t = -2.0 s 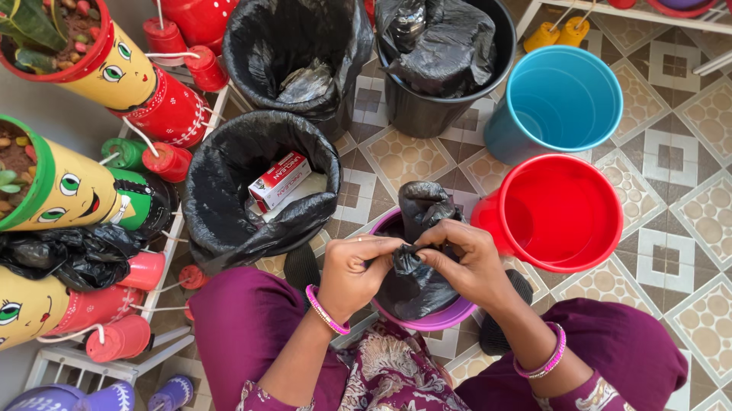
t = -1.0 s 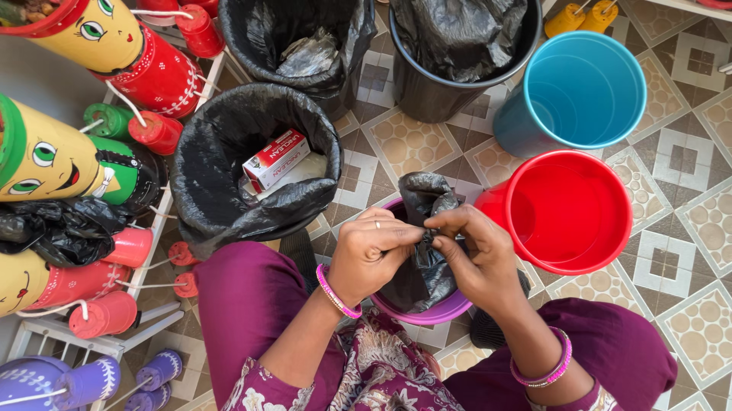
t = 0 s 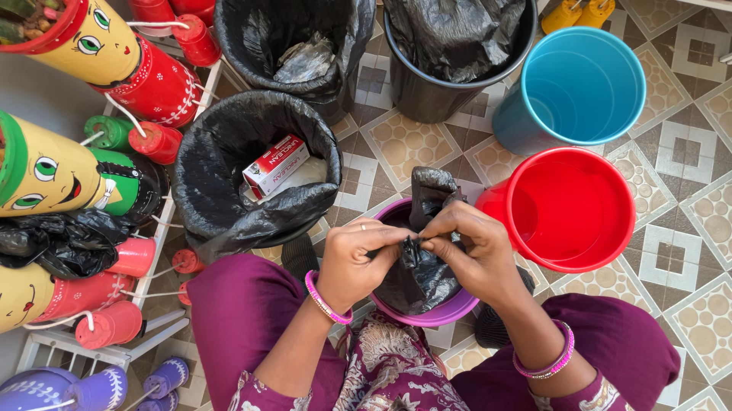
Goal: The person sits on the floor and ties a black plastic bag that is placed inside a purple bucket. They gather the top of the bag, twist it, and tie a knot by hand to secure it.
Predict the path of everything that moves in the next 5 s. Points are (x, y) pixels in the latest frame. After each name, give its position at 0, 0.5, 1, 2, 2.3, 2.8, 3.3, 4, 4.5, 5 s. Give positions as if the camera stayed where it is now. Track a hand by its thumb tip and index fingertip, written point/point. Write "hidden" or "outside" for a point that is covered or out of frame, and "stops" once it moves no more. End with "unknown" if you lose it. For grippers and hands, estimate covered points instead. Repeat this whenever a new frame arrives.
left hand: (396, 244)/(410, 234) (400, 246)/(415, 237) (395, 241)/(405, 231) (399, 238)/(406, 227) (394, 236)/(408, 224) (395, 236)/(407, 224) (405, 236)/(416, 227) (404, 233)/(414, 224) (402, 233)/(412, 221) (398, 234)/(415, 217)
right hand: (425, 245)/(427, 236) (434, 254)/(427, 233) (425, 240)/(423, 230) (418, 240)/(416, 226) (418, 238)/(418, 231) (422, 237)/(415, 221) (419, 241)/(421, 233) (424, 239)/(424, 232) (428, 242)/(422, 224) (424, 231)/(431, 225)

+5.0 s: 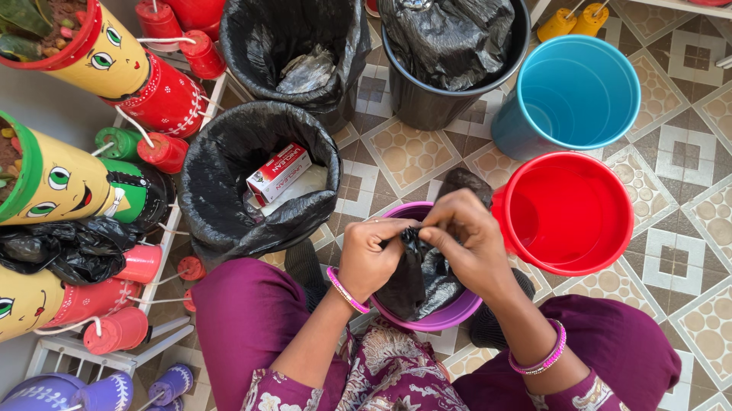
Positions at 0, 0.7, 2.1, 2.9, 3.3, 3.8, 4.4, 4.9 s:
black plastic bag: (423, 258) (423, 263) (453, 261) (460, 228) (451, 224) (449, 226) (454, 231) (448, 233)
left hand: (398, 237)/(414, 220) (360, 215)/(371, 202) (402, 265)/(411, 249) (437, 279)/(442, 265) (422, 268)/(422, 257) (427, 269)/(423, 252) (431, 273)/(429, 261) (423, 267)/(424, 256)
right hand: (423, 233)/(429, 227) (474, 313)/(477, 310) (426, 293)/(453, 252) (429, 292)/(461, 258) (431, 271)/(442, 261) (442, 262)/(437, 254) (481, 283)/(466, 258) (442, 276)/(446, 272)

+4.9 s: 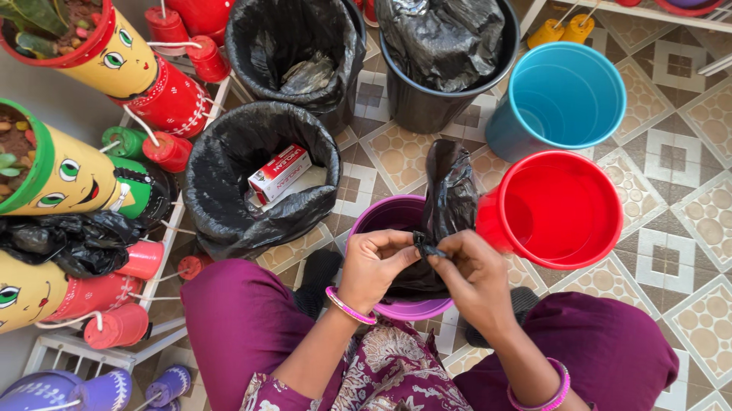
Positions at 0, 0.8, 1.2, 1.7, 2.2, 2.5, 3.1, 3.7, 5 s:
black plastic bag: (444, 219) (425, 224) (426, 228) (437, 251) (430, 251) (427, 250) (420, 254) stops
left hand: (419, 251)/(421, 241) (414, 245)/(415, 238) (413, 246)/(416, 238) (412, 256)/(415, 246) (414, 241)/(416, 230) (416, 244)/(421, 232) (414, 249)/(421, 238) (405, 237)/(408, 230) (419, 234)/(424, 223)
right hand: (438, 260)/(442, 256) (428, 248)/(431, 247) (439, 245)/(432, 242) (437, 257)/(439, 243) (439, 240)/(442, 232) (435, 241)/(439, 235) (440, 241)/(419, 221) (445, 236)/(441, 227) (439, 232)/(441, 229)

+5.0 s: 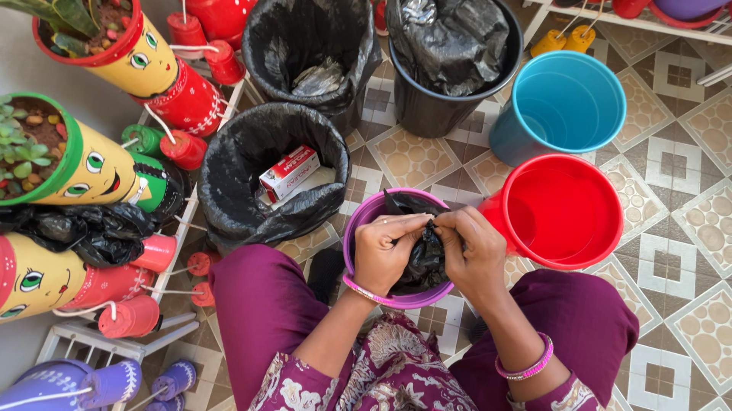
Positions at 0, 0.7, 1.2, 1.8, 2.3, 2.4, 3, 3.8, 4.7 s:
black plastic bag: (422, 248) (425, 235) (425, 240) (422, 251) (419, 250) (421, 247) (445, 261) (487, 268) (459, 261)
left hand: (420, 227)/(425, 217) (411, 230)/(414, 221) (418, 235)/(424, 223) (413, 237)/(416, 226) (415, 235)/(422, 225) (413, 231)/(418, 223) (383, 230)/(394, 225) (421, 259)/(435, 256) (411, 245)/(420, 233)
right hand: (440, 225)/(441, 221) (431, 233)/(438, 224) (431, 234)/(431, 229) (431, 241)/(433, 228) (425, 242)/(433, 229) (425, 242)/(440, 223) (513, 260)/(544, 277) (449, 262)/(442, 240) (429, 241)/(432, 235)

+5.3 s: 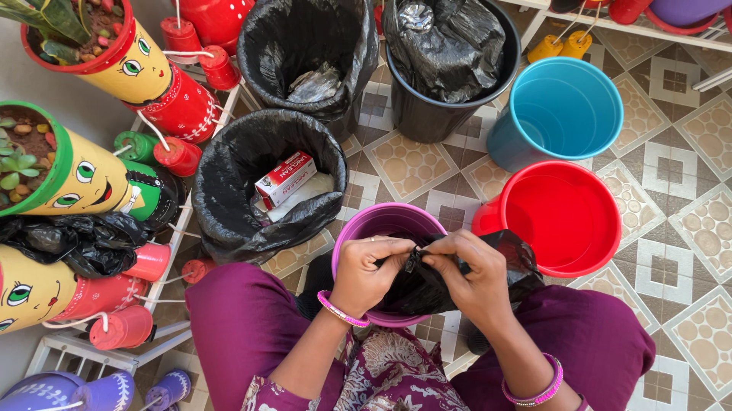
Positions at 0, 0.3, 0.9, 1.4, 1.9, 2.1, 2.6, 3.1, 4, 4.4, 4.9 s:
black plastic bag: (460, 274) (455, 270) (453, 276) (448, 277) (450, 271) (456, 263) (447, 279) stops
right hand: (426, 256)/(432, 247) (424, 256)/(427, 250) (425, 253)/(430, 247) (424, 255)/(425, 235) (438, 251)/(442, 229) (431, 252)/(431, 233) (421, 250)/(426, 245) (428, 252)/(431, 244) (432, 249)/(432, 241) (426, 248)/(430, 246) (437, 248)/(437, 242)

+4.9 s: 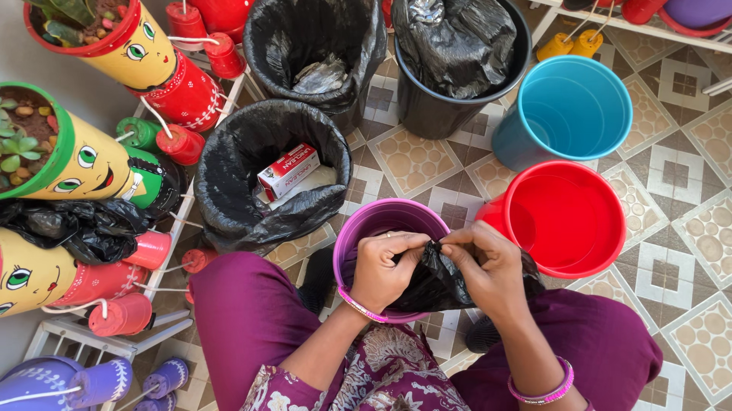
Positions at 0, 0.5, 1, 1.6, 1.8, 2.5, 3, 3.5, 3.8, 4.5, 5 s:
black plastic bag: (456, 279) (454, 278) (464, 270) (464, 272) (464, 264) (463, 283) (466, 283) (465, 283) (468, 284) (459, 281) (449, 274)
left hand: (422, 247)/(428, 238) (422, 245)/(429, 235) (424, 247)/(429, 236) (428, 246)/(434, 236) (426, 245)/(431, 236) (431, 248)/(437, 239) (432, 248)/(436, 239) (433, 249)/(442, 242) (428, 250)/(437, 243) (433, 249)/(443, 242) (430, 243)/(441, 238)
right hand: (445, 249)/(446, 242) (436, 243)/(443, 242) (448, 249)/(449, 242) (442, 246)/(445, 243) (442, 251)/(441, 234) (442, 250)/(446, 246) (450, 255)/(453, 249) (445, 252)/(445, 247) (446, 260)/(449, 244) (443, 251)/(450, 247) (445, 258)/(452, 224)

